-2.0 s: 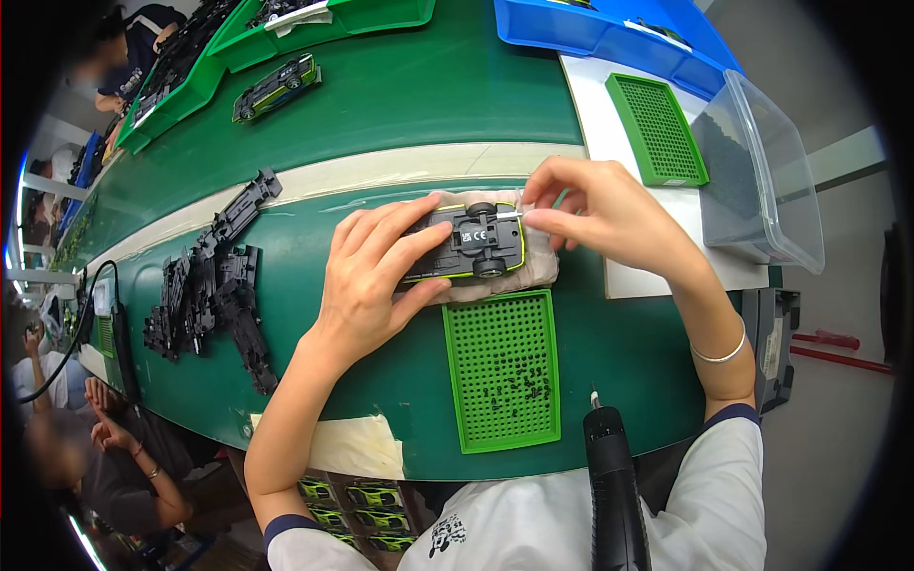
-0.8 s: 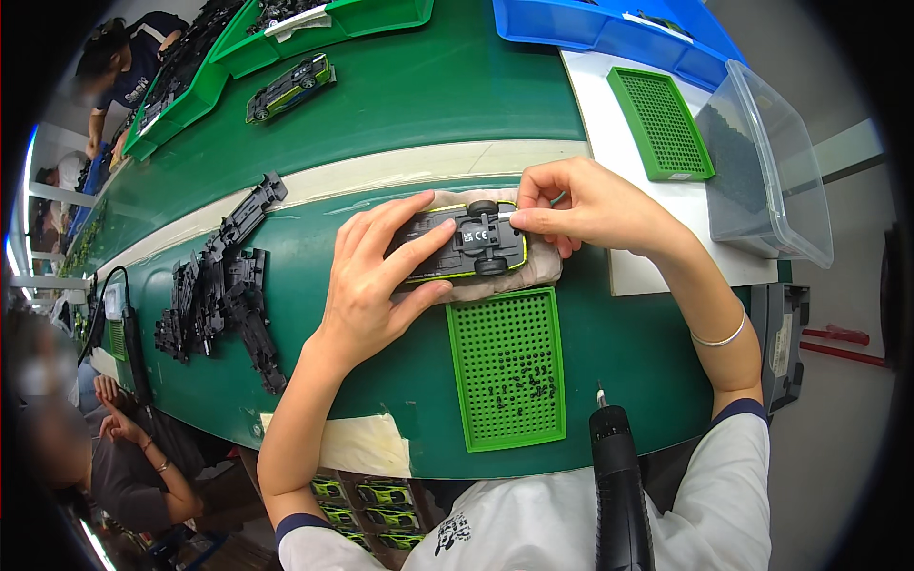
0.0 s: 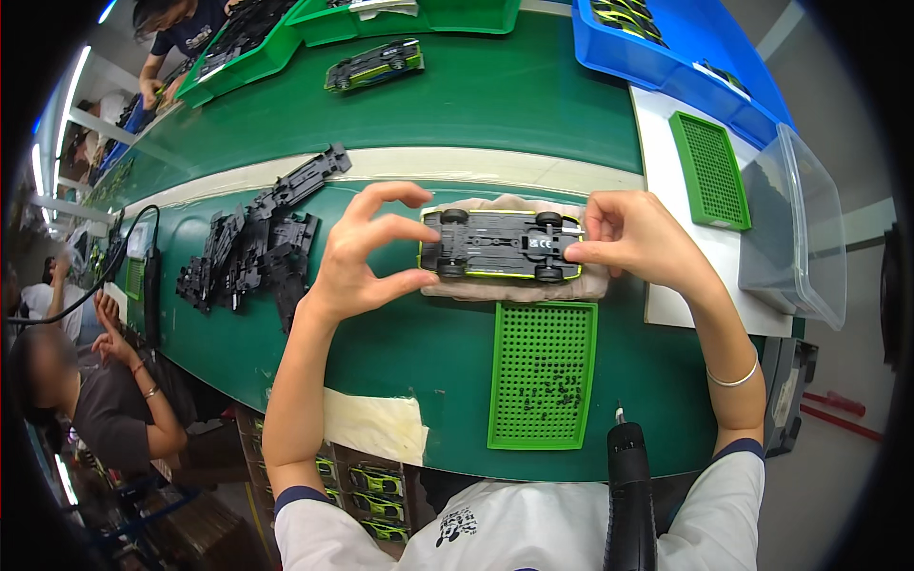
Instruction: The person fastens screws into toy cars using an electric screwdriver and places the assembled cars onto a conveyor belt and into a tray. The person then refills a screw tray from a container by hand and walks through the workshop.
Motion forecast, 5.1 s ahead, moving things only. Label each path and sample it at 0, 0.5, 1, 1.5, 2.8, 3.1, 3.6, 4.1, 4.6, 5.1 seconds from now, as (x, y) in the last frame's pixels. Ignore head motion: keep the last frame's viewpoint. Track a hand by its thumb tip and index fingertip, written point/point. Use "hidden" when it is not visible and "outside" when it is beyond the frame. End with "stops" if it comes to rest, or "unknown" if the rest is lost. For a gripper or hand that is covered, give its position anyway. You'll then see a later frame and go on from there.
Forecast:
lime green and black toy car: (500, 246) (505, 242) (509, 240) (517, 236) (501, 232) stops
black electric screwdriver: (630, 500) (630, 500) (636, 498) (757, 403) (753, 335) (795, 364) (810, 382) (767, 314) (677, 274) (663, 256)
green perforated screw tray: (543, 374) (543, 374) (543, 374) (543, 374) (543, 374) (543, 365) (526, 368) (511, 355) (519, 345) (539, 350)
left hand: (432, 274)/(427, 229) (435, 284)/(443, 247) (438, 276)/(439, 248) (446, 272)/(446, 243) (443, 267)/(439, 236) (554, 446)/(577, 403) (572, 388)/(571, 375) (535, 381)/(539, 347) (532, 410)/(564, 365) (538, 418)/(572, 396)
right hand: (569, 253)/(609, 248) (544, 302)/(506, 251) outside (801, 421)/(822, 361) (722, 395)/(743, 304) (803, 486)/(807, 289) unknown

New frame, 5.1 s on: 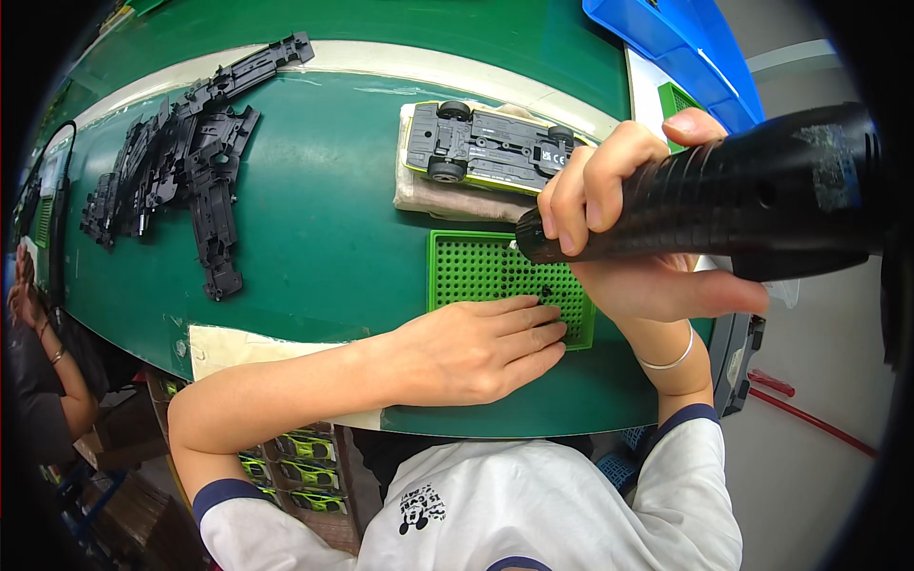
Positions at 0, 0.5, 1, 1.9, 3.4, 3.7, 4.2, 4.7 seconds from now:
lime green and black toy car: (493, 150) (493, 150) (497, 154) (495, 159) (508, 154) (521, 162) (520, 168) (520, 169)
black electric screwdriver: (707, 193) (721, 211) (724, 55) outside (812, 227) (804, 144) (760, 116) (769, 116)
left hand: (517, 366)/(556, 341) (528, 375)/(548, 350) (420, 208)/(415, 152) (427, 188)/(412, 166) (446, 205)/(481, 145) (514, 204)/(533, 164) stops
right hand: (760, 352)/(689, 111) (743, 373)/(684, 117) unknown

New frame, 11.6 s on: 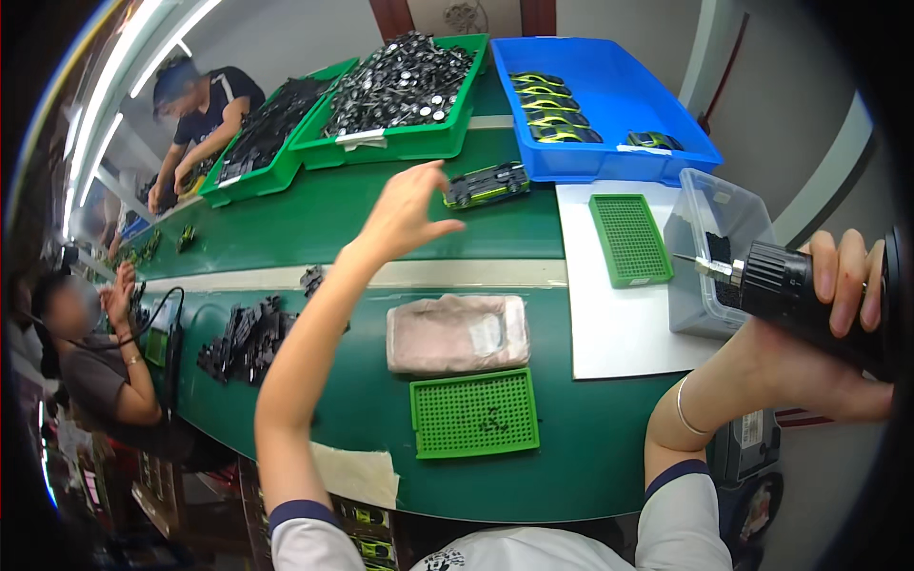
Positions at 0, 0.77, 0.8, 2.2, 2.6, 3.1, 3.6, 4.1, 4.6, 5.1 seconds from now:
lime green and black toy car: (486, 186) (444, 323) (442, 325) (435, 327) (435, 327) (435, 327) (442, 330) (438, 329) (433, 331) (408, 337)
black electric screwdriver: (807, 290) (645, 301) (634, 310) (545, 338) (563, 342) (553, 345) (533, 224) (526, 226) (520, 235) (537, 302)
left hand: (449, 228)/(436, 191) (431, 349)/(432, 324) (432, 349)/(432, 325) (476, 397)/(470, 388) (482, 397)/(471, 391) (483, 395)/(463, 389) (438, 358)/(436, 327) (442, 356)/(435, 325) (442, 356)/(435, 326) (496, 447)/(495, 419)

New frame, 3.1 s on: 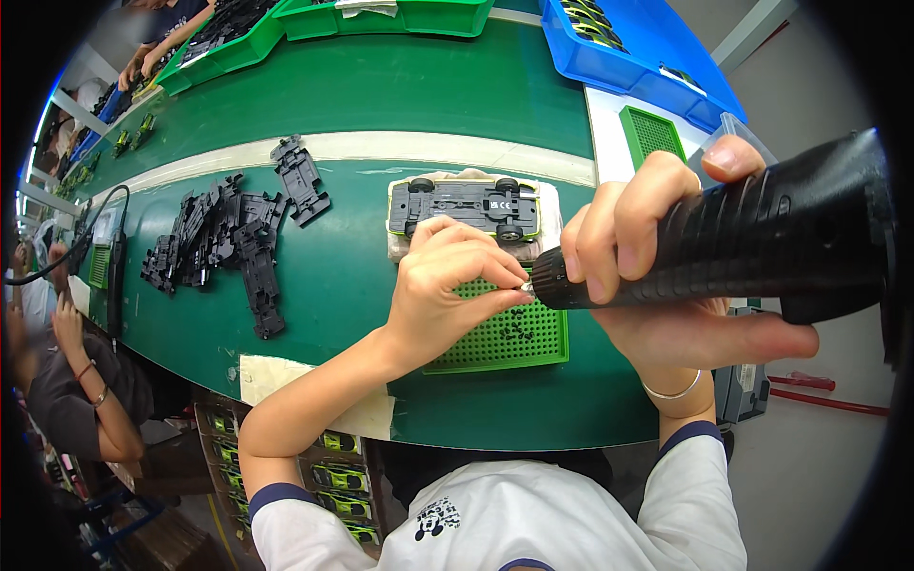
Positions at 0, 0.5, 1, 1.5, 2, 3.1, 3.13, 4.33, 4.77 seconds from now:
lime green and black toy car: (464, 207) (474, 212) (475, 209) (476, 207) (459, 207) (429, 214) (425, 214) (485, 178) (206, 94)
black electric screwdriver: (721, 236) (685, 97) (667, 96) (657, 104) (666, 186) (442, 47) (429, 48) (815, 127) (832, 160)
left hand: (521, 299)/(502, 289) (455, 250)/(458, 209) (460, 247)/(458, 208) (461, 247)/(458, 209) (519, 365)/(523, 330) (422, 252)/(398, 224) (422, 252)/(399, 225) (461, 220)/(449, 141) (214, 113)/(217, 79)
right hand: (806, 381)/(716, 122) (758, 172)/(602, 55) (698, 170)/(572, 84) (724, 195)/(578, 75) (734, 311)/(597, 170) (608, 75)/(371, 33) (566, 66)/(366, 43) unknown

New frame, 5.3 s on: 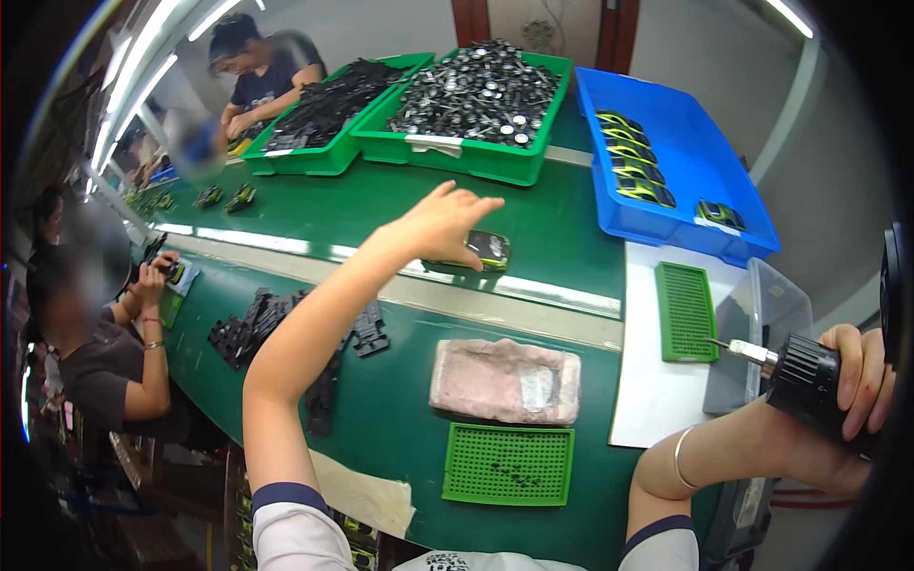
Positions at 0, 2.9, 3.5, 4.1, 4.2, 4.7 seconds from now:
black electric screwdriver: (828, 388) outside outside outside stops
green perforated screw tray: (508, 464) (508, 464) (508, 464) (511, 485) (535, 492) (764, 525)
left hand: (471, 264)/(497, 203) (279, 481)/(257, 463) (648, 318)/(650, 302) (666, 306)/(670, 290) (682, 309)/(691, 293) (793, 467)/(804, 436)

